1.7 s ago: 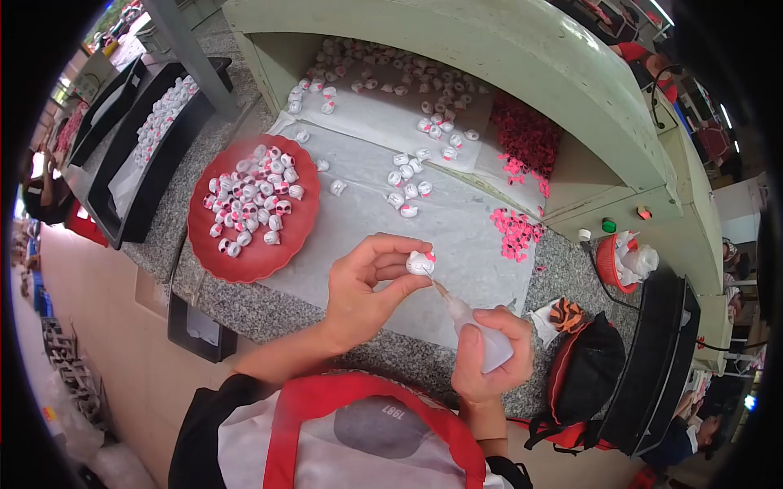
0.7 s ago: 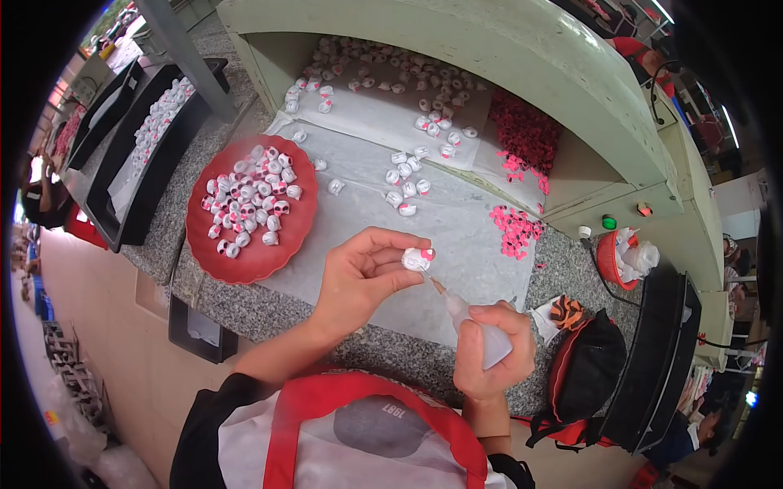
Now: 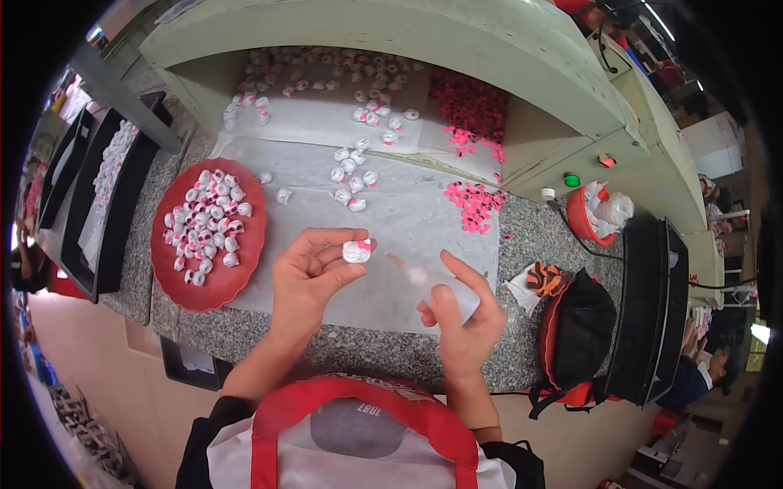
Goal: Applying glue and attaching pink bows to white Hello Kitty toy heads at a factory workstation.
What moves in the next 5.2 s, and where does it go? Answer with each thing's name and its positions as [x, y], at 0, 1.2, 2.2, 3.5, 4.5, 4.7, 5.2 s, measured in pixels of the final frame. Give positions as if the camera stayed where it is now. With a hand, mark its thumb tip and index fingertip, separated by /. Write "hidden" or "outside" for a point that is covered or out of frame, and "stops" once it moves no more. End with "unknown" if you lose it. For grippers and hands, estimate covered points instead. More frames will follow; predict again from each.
white Hello Kitty toy head: [356, 252] [378, 266] [385, 269] [385, 268] [388, 276] stops
left hand: [359, 270]/[351, 235] [373, 281]/[376, 255] [379, 284]/[388, 255] [371, 275]/[377, 249] [370, 289]/[386, 257] stops
right hand: [437, 291]/[442, 275] [395, 281]/[401, 272] [393, 283]/[399, 268] [395, 294]/[403, 266] [397, 288]/[397, 263] stops

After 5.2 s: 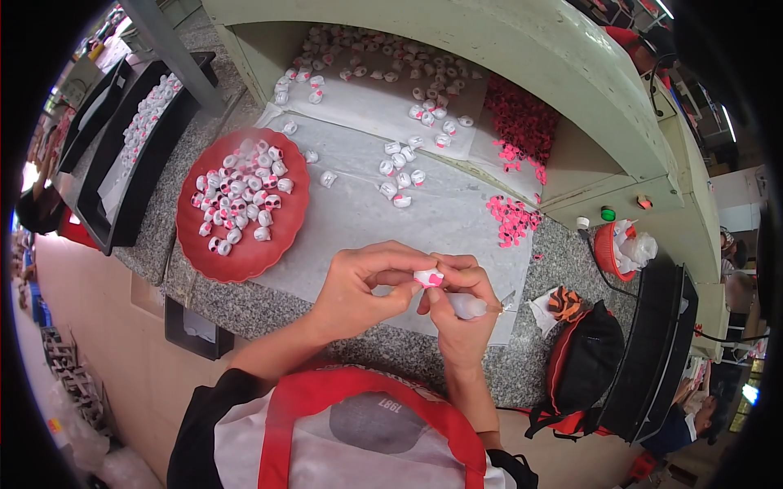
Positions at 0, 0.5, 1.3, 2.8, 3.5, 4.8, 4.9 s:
translucent glue squeeze bottle: [466, 306] [463, 300] [460, 303] [461, 306] [472, 300] [457, 287] [466, 280]
white Hello Kitty toy head: [328, 178] [328, 178] [328, 178] [328, 178] [328, 178] [375, 182] [394, 224]
right hand: [430, 289]/[437, 269] [426, 286]/[435, 266] [423, 288]/[436, 268] [427, 286]/[435, 269] [427, 295]/[443, 270] [427, 280]/[447, 257] [439, 278]/[464, 252]

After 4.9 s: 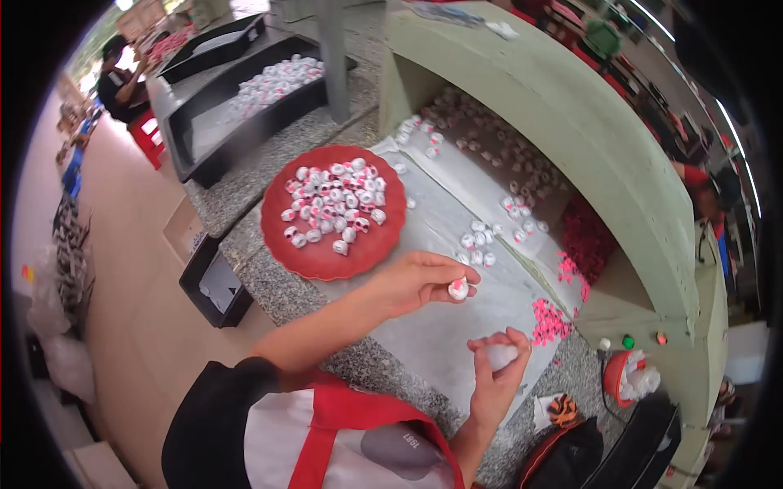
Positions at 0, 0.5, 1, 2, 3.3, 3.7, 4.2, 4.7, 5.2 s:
translucent glue squeeze bottle: [500, 356] [519, 377] [510, 393] [508, 399] [509, 404] [505, 402] [539, 379] [521, 341] [520, 400]
white Hello Kitty toy head: [459, 289] [478, 308] [485, 318] [484, 319] [485, 324] [479, 324] [498, 331] [468, 318] [494, 352]
left hand: [457, 275]/[468, 275] [467, 311]/[480, 294] [469, 328]/[488, 302] [466, 331]/[483, 303] [465, 338]/[485, 308] [461, 337]/[481, 310] [479, 340]/[496, 317] [455, 322]/[466, 301] [479, 355]/[499, 328]
right hand: [480, 347]/[507, 333] [518, 371]/[535, 357] [502, 384]/[517, 373] [498, 386]/[513, 377] [500, 393]/[514, 384] [496, 390]/[509, 380] [533, 369]/[537, 366] [515, 339]/[524, 337] [495, 377]/[501, 373]

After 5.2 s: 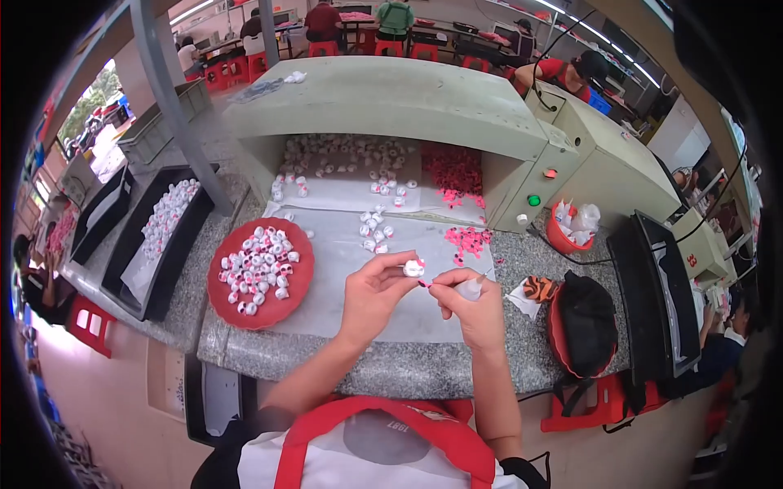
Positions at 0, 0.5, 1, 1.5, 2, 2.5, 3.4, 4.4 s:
translucent glue squeeze bottle: [469, 289] [458, 318] [445, 284] [444, 291] [447, 289] [428, 301] hidden [471, 282]
white Hello Kitty toy head: [414, 268] [415, 301] [414, 281] [417, 286] [417, 292] [394, 297] hidden hidden
white Hello Kitty toy head: [308, 233] [308, 233] [308, 233] [308, 233] [308, 233] [308, 233] hidden [414, 281]
left hand: [413, 283]/[411, 256] [408, 317]/[413, 291] [412, 284]/[417, 271] [406, 288]/[406, 276] [409, 297]/[410, 287] [382, 298]/[386, 289] [326, 234]/[320, 223] [405, 279]/[413, 263]
right hand: [436, 287]/[438, 282] [423, 309]/[431, 297] [419, 287]/[423, 279] [417, 299]/[422, 281] [418, 299]/[427, 287] [397, 308]/[408, 293] unknown

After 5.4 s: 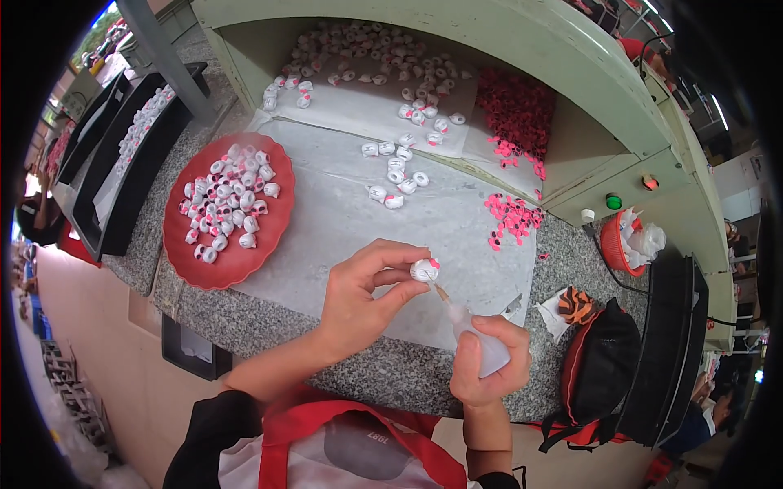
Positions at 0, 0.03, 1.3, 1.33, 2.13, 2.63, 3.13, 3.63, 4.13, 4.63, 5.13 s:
translucent glue squeeze bottle: [481, 346] [482, 346] [485, 346] [486, 346] [505, 262] [509, 274] [493, 300] [480, 297] [472, 297] [464, 295] [486, 296]
white Hello Kitty toy head: [425, 270] [424, 270] hidden hidden [425, 268] [420, 262] [423, 264] [432, 273] [427, 273] [427, 269] [437, 283]
small pink and black bow piece: hidden hidden hidden hidden [493, 249] [489, 266] [437, 283] [434, 281] hidden hidden hidden
right hand: [465, 331]/[485, 317] [466, 331]/[485, 317] [468, 332]/[486, 320] [467, 332]/[485, 320] [494, 256]/[502, 251] [495, 271]/[503, 265] [450, 287]/[452, 277] [440, 283]/[451, 271] [433, 285]/[439, 272] [435, 283]/[442, 270] [441, 292]/[452, 276]

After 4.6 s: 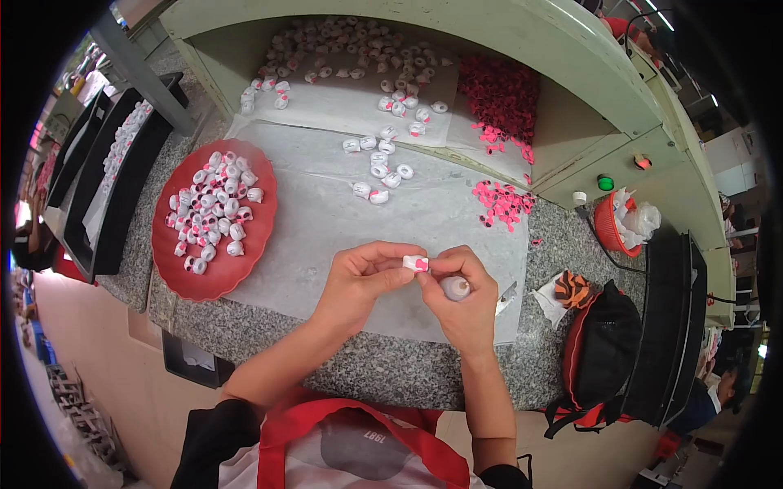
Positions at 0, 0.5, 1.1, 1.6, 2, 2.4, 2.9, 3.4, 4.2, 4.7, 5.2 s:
translucent glue squeeze bottle: [455, 287] [477, 287] [464, 273] [470, 278] [492, 299] [476, 333] [469, 332] [476, 330] [481, 330] [483, 332] [519, 245]
white Hello Kitty toy head: [416, 263] [427, 277] hidden hidden hidden hidden hidden hidden hidden hidden hidden
white Hello Kitty toy head: [361, 189] [361, 189] [361, 189] [375, 214] [405, 244] [407, 255] [408, 257] [408, 257] [409, 256] [410, 258] [417, 261]
left hand: [407, 273]/[416, 250] [414, 287]/[417, 264] [287, 211]/[285, 187] [365, 214]/[372, 194] [402, 262]/[404, 223] [404, 270]/[404, 236] [403, 270]/[407, 238] [405, 273]/[406, 242] [404, 276]/[404, 241] [404, 278]/[407, 241] [411, 283]/[417, 247]
right hand: [425, 277]/[431, 263] [431, 287]/[441, 269] [421, 266]/[428, 251] [446, 273]/[469, 250] [477, 292]/[501, 268] [455, 322]/[469, 305] [450, 318]/[471, 302] [460, 316]/[471, 304] [460, 315]/[479, 301] [463, 319]/[474, 306] [499, 242]/[506, 231]

